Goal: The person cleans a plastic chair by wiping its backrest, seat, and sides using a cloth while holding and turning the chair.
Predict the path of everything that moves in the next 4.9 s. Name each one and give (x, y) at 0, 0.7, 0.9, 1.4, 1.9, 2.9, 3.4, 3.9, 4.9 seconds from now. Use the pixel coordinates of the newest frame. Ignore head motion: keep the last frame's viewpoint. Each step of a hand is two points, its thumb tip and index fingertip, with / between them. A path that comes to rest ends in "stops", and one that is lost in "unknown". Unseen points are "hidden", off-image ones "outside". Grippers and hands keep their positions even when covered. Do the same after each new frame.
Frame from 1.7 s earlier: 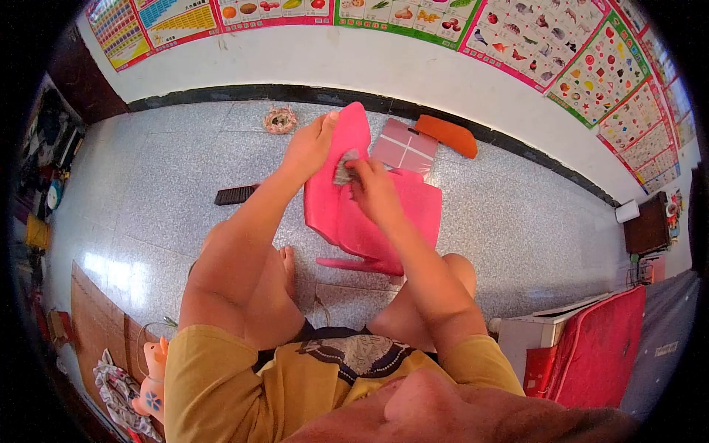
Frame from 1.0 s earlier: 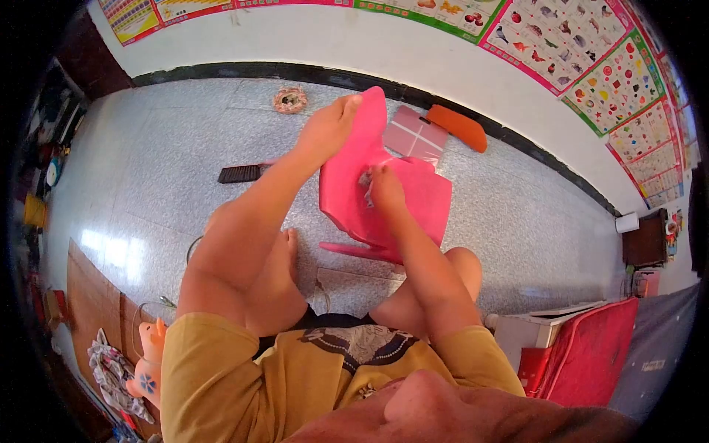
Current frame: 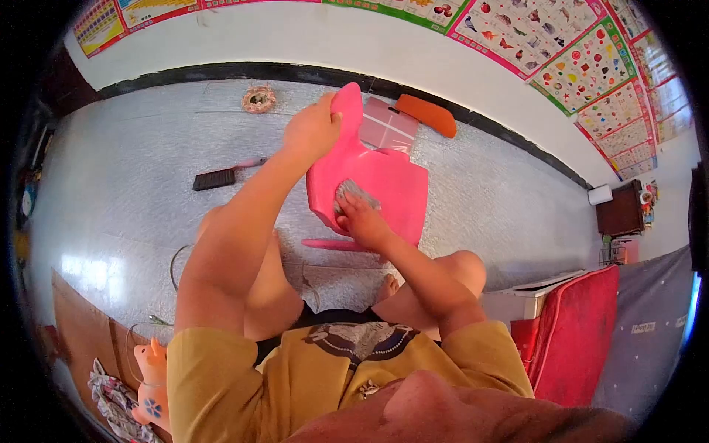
pink plastic chair: (361, 181) (363, 182) (366, 183) stops
grey striped cloth: (354, 198) (368, 188) (379, 216) (418, 171) (405, 223) (401, 215) (376, 185) (362, 195) (369, 169)
right hand: (341, 219)/(338, 197) (354, 207)/(360, 184) (364, 234)/(372, 212) (397, 178)/(415, 161) (378, 242)/(400, 220) (371, 233)/(392, 209) (356, 200)/(365, 178) (344, 214)/(349, 191) (356, 181)/(359, 160)

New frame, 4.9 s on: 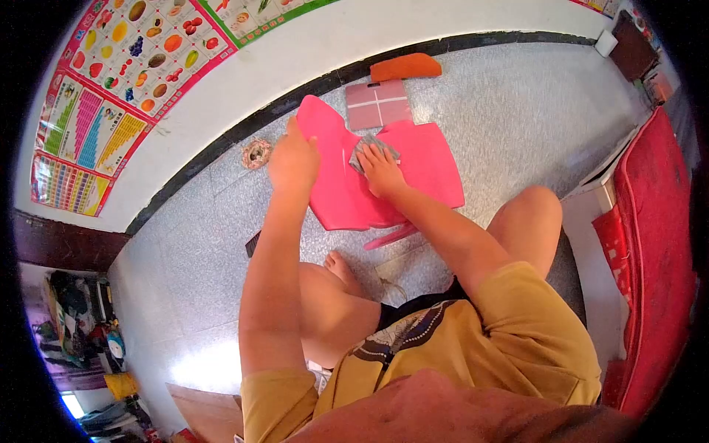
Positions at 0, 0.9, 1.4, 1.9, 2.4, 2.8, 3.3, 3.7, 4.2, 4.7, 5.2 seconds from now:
grey striped cloth: (373, 155) (380, 165) (381, 169) (392, 185) (391, 143) (397, 187) (400, 163) (407, 140) (411, 188) (426, 138) (429, 149)
right hand: (370, 173)/(360, 153) (376, 182)/(367, 164) (381, 187)/(368, 172) (394, 202)/(381, 186) (388, 158)/(378, 141) (398, 207)/(385, 192) (394, 177)/(389, 161) (399, 156)/(396, 137) (404, 206)/(399, 189) (420, 151)/(422, 131) (424, 164)/(425, 144)

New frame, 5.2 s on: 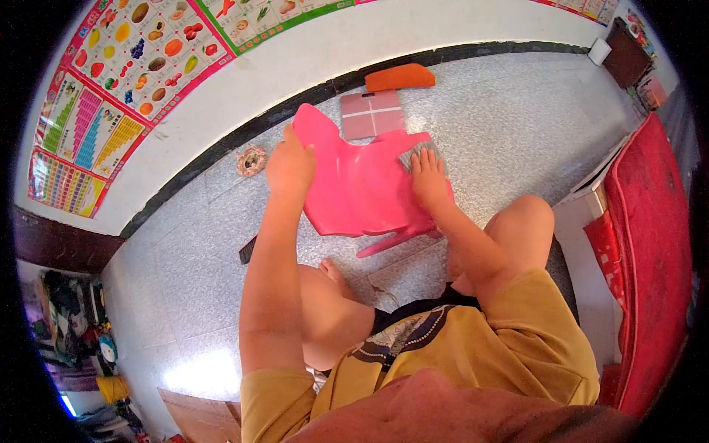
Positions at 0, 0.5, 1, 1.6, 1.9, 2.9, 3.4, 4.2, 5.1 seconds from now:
grey striped cloth: (421, 158) (384, 197) (360, 162) (373, 209) (372, 211) (368, 208) (339, 211) (314, 173) (310, 175)
left hand: (310, 147)/(287, 127) (309, 148)/(287, 126) (309, 148)/(288, 128) (310, 147)/(288, 129) (309, 147)/(286, 127) (309, 142)/(289, 130) (286, 131)/(294, 127) (275, 131)/(295, 126) (270, 133)/(291, 126)
right hand: (416, 173)/(417, 154) (378, 214)/(369, 201) (353, 179)/(350, 154) (377, 226)/(363, 216) (376, 226)/(360, 211) (370, 229)/(362, 212) (338, 209)/(328, 193) (319, 185)/(308, 165) (317, 185)/(302, 168)

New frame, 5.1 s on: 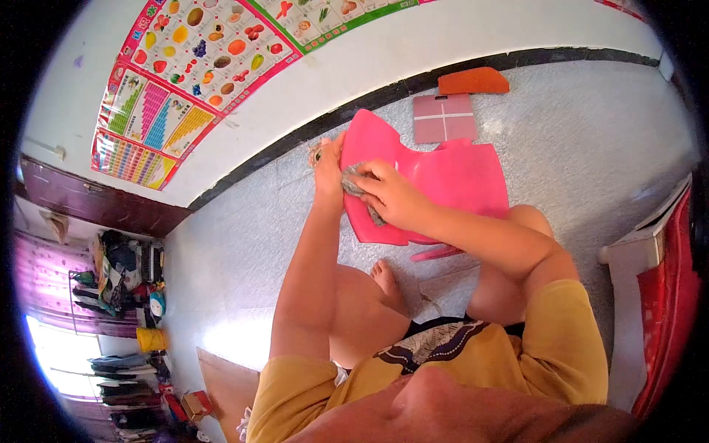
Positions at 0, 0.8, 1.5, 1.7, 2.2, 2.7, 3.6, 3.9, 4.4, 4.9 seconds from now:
grey striped cloth: (359, 188) (387, 169) (380, 159) (369, 174) (369, 171) (358, 194) (357, 184) (391, 159) (362, 171) (364, 169)
right hand: (366, 198)/(351, 181) (388, 171)/(382, 149) (384, 166)/(373, 145) (378, 186)/(363, 168) (378, 182)/(364, 165) (371, 208)/(352, 197) (371, 200)/(352, 189) (396, 163)/(388, 145) (374, 187)/(358, 170) (375, 187)/(356, 171)

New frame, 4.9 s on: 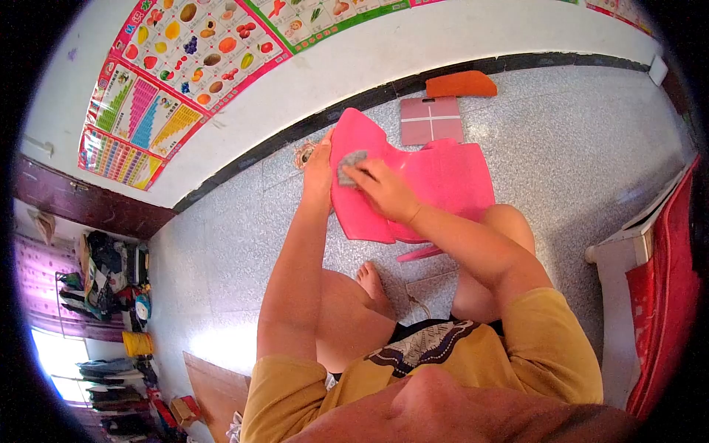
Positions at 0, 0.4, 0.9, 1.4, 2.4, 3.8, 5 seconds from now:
pink plastic chair: (397, 187) (398, 187) (398, 187) (398, 188) (393, 190) (382, 200) (381, 197)
grey striped cloth: (352, 168) (374, 151) (345, 170) (365, 158) (337, 187) (358, 144) (339, 140)
left hand: (327, 140)/(340, 128) (327, 140)/(339, 129) (325, 140)/(338, 129) (327, 139)/(340, 127) (326, 142)/(338, 129) (358, 154)/(339, 130) (332, 152)/(334, 131)
right hand: (363, 187)/(345, 170) (374, 159)/(368, 143) (359, 190)/(340, 178) (371, 173)/(360, 152) (359, 203)/(337, 200) (365, 169)/(361, 138) (348, 219)/(341, 179)

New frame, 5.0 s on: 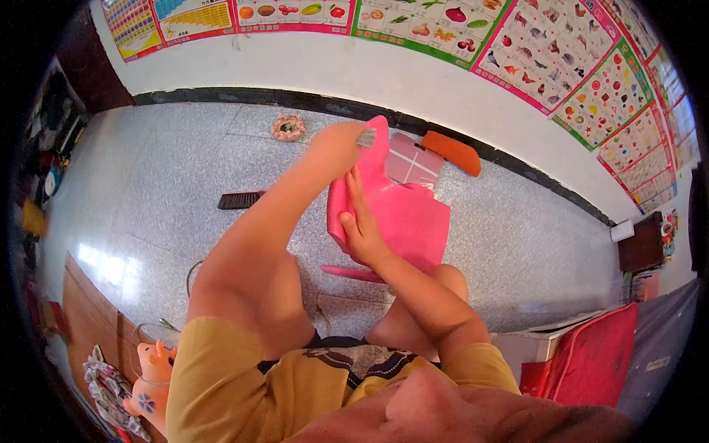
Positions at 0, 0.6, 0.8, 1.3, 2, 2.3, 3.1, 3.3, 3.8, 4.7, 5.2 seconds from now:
grey striped cloth: (364, 138) (352, 169) (357, 171) (364, 146) (396, 182) (364, 195) (349, 200) (353, 189) (365, 184) (378, 183) (369, 162)
left hand: (353, 144)/(365, 128) (336, 177)/(356, 154) (340, 172)/(360, 153) (352, 154)/(366, 135) (396, 193)/(398, 164) (370, 151)/(366, 135) (354, 137)/(357, 132) stops
right hand: (339, 214)/(352, 174) (352, 204)/(359, 174) (357, 200)/(359, 176) (349, 204)/(354, 177) (382, 199)/(399, 173) (363, 201)/(374, 181) (347, 210)/(356, 190) (351, 199)/(358, 184) (361, 185)/(371, 177) (381, 174)/(385, 173) (369, 175)/(373, 149)

